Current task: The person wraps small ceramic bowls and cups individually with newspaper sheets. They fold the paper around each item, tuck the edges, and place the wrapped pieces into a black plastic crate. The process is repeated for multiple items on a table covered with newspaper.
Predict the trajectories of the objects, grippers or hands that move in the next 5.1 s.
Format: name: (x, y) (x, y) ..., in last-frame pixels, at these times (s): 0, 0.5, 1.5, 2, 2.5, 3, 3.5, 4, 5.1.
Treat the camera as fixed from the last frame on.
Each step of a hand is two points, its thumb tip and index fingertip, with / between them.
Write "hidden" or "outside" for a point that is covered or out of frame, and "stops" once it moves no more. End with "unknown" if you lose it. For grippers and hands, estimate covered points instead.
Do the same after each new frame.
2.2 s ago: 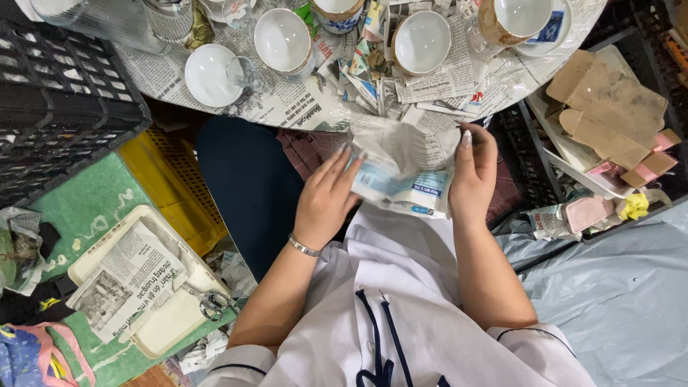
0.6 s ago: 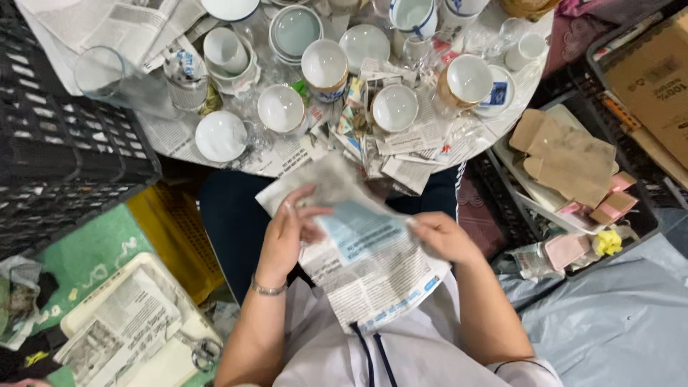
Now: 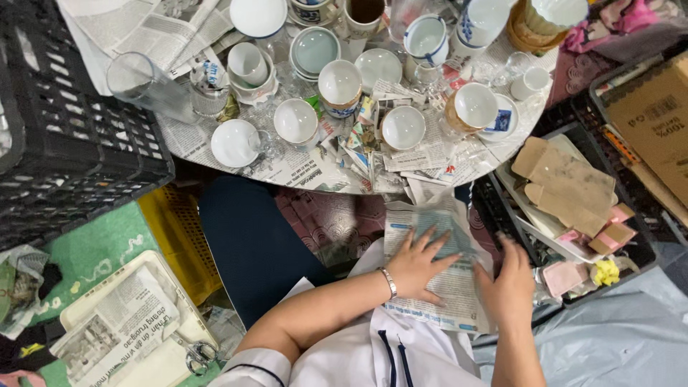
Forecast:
newspaper sheet with blue panel: (439, 261) (468, 267) (449, 248) (452, 247) (449, 241) (448, 260) (478, 264) (473, 274) (477, 285)
small white ceramic bowl with orange-brown outside: (472, 108) (472, 108) (472, 108) (472, 108) (479, 139) (482, 267) (466, 283) (463, 295) (474, 273)
left hand: (440, 308)/(461, 255) (455, 321)/(476, 273) (412, 256)/(415, 240) (404, 247)/(412, 245) (401, 244)/(410, 241) (407, 243)/(415, 235) (429, 260)/(436, 261) (449, 271)/(449, 217) (453, 294)/(470, 275)
right hand: (477, 265)/(504, 240) (480, 264)/(494, 240) (470, 211)/(493, 189) (468, 146)/(498, 123) (478, 149)/(492, 145) (465, 289)/(488, 282) (460, 313)/(475, 301) (463, 327)/(474, 312) (444, 345)/(438, 339)

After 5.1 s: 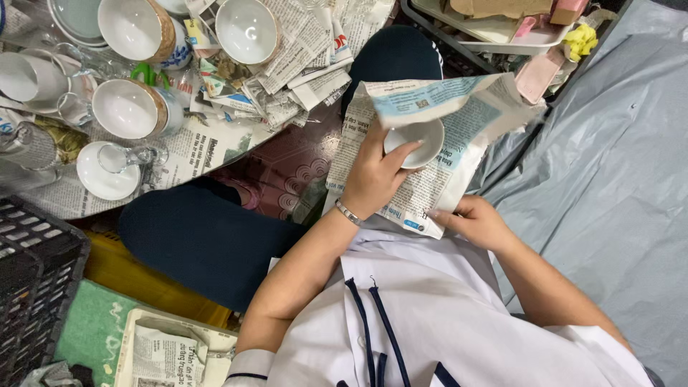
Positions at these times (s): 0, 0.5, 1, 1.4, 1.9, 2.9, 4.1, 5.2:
newspaper sheet with blue panel: (435, 145) (434, 133) (431, 134) (431, 130) (428, 129) (424, 135) (424, 120) (392, 109)
small white ceramic bowl with orange-brown outside: (415, 143) (424, 151) (402, 150) (390, 150) (391, 143) hidden hidden hidden
left hand: (414, 172)/(417, 144) (403, 194)/(414, 127) (402, 195)/(381, 155) (382, 202)/(386, 197) (401, 189)/(381, 167) (380, 149)/(372, 143) (399, 158)/(406, 148) (404, 166)/(410, 137)
right hand: (437, 219)/(430, 215) (425, 205)/(422, 190) (420, 185)/(414, 172) (431, 175)/(432, 166) (417, 175)/(423, 159) (427, 172)/(423, 160) (451, 133)/(441, 133) (426, 157)/(417, 147)

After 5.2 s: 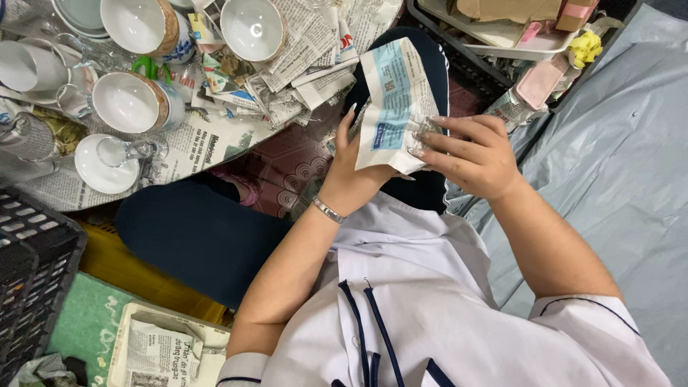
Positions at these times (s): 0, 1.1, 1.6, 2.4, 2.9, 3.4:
newspaper sheet with blue panel: (396, 113) (390, 112) (383, 116) (397, 115) (378, 128) (383, 147)
left hand: (406, 170)/(413, 140) (387, 166)/(380, 143) (371, 157)/(380, 147) (390, 164)/(390, 129) (364, 159)/(365, 161) (379, 173)/(382, 161)
right hand: (428, 161)/(420, 151) (394, 184)/(396, 168) (383, 188)/(384, 171) (391, 188)/(386, 172) (396, 184)/(404, 152) (398, 147)/(380, 124)

